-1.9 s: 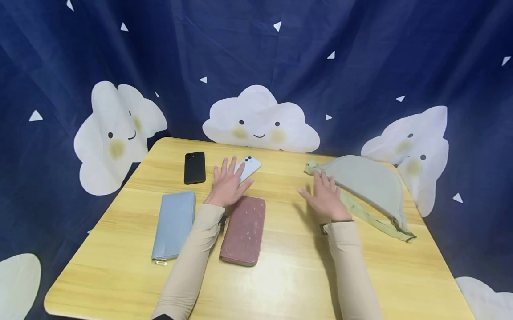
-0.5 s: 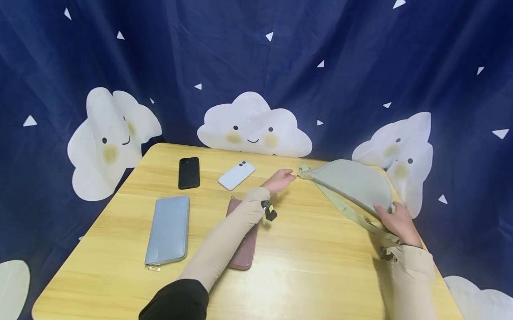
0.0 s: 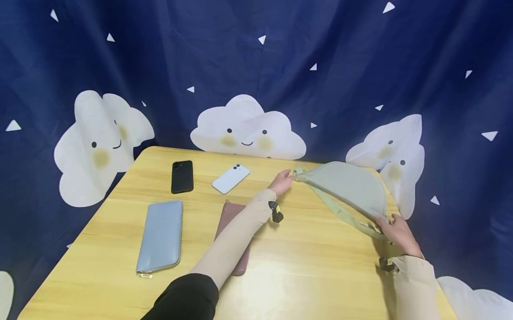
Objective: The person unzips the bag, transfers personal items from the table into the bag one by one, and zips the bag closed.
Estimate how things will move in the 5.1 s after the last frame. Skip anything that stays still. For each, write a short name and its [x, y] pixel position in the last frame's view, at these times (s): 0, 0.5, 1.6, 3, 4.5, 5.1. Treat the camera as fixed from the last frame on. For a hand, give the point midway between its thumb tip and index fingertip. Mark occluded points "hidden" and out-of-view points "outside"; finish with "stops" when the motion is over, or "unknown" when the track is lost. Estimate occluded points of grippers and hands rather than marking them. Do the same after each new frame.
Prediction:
pale gray-green waist bag: [350, 186] [348, 185] [346, 186] [316, 187] [309, 185] [305, 184]
right hand: [389, 214] [385, 215] [384, 216] [354, 212] [339, 209] [337, 212]

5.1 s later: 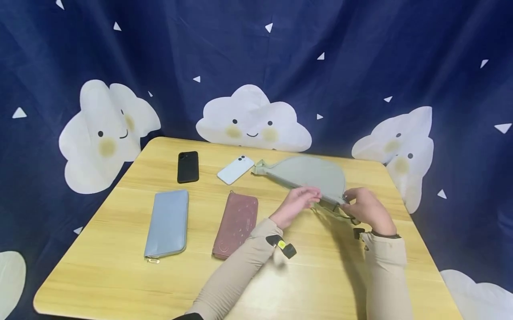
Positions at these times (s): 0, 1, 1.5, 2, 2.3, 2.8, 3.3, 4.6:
left hand: [319, 193] [321, 203] [323, 204] [327, 211] [326, 213] [323, 210] [321, 207] [318, 206]

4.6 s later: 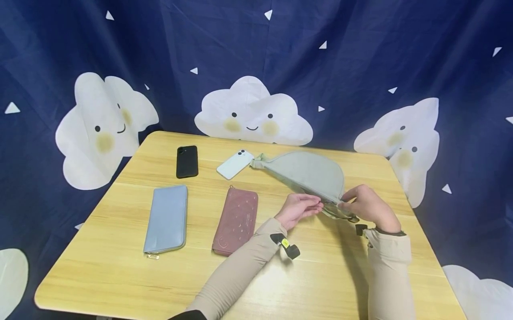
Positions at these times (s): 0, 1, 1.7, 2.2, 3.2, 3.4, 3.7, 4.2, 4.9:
left hand: [319, 202] [319, 202] [315, 199] [312, 196] [308, 193] [308, 193] [309, 193] [307, 192] [304, 192]

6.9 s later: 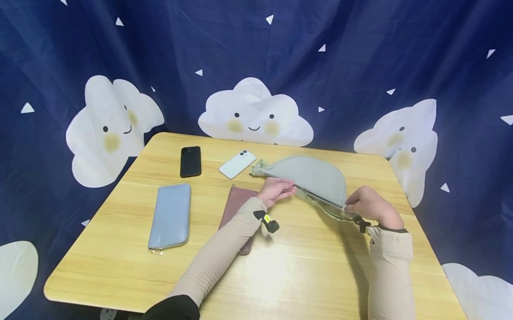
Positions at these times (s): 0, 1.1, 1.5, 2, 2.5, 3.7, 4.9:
left hand: [292, 185] [293, 181] [290, 180] [288, 179] [286, 178] [280, 175] [275, 172]

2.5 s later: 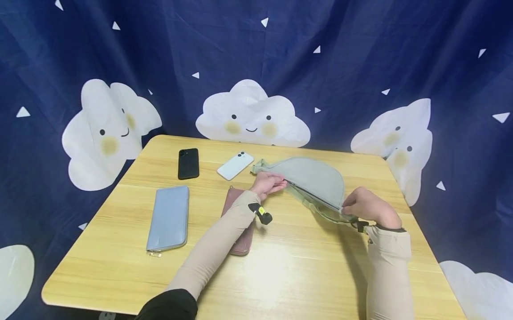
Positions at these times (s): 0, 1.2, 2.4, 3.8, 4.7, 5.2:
left hand: [283, 179] [278, 176] [272, 172] [264, 168] [262, 167] [261, 165]

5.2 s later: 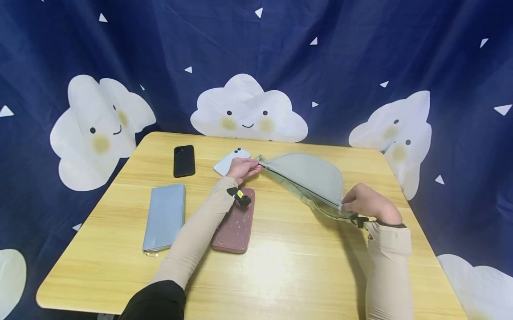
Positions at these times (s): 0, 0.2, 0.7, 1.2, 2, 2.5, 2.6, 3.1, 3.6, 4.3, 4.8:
left hand: [257, 162] [256, 162] [253, 161] [253, 160] [254, 163] [284, 182] [289, 190] [292, 201] [298, 202] stops
right hand: [343, 211] [343, 211] [343, 212] [341, 212] [332, 220] [313, 198] [311, 199] [309, 203] [311, 197] [316, 193] [316, 189]

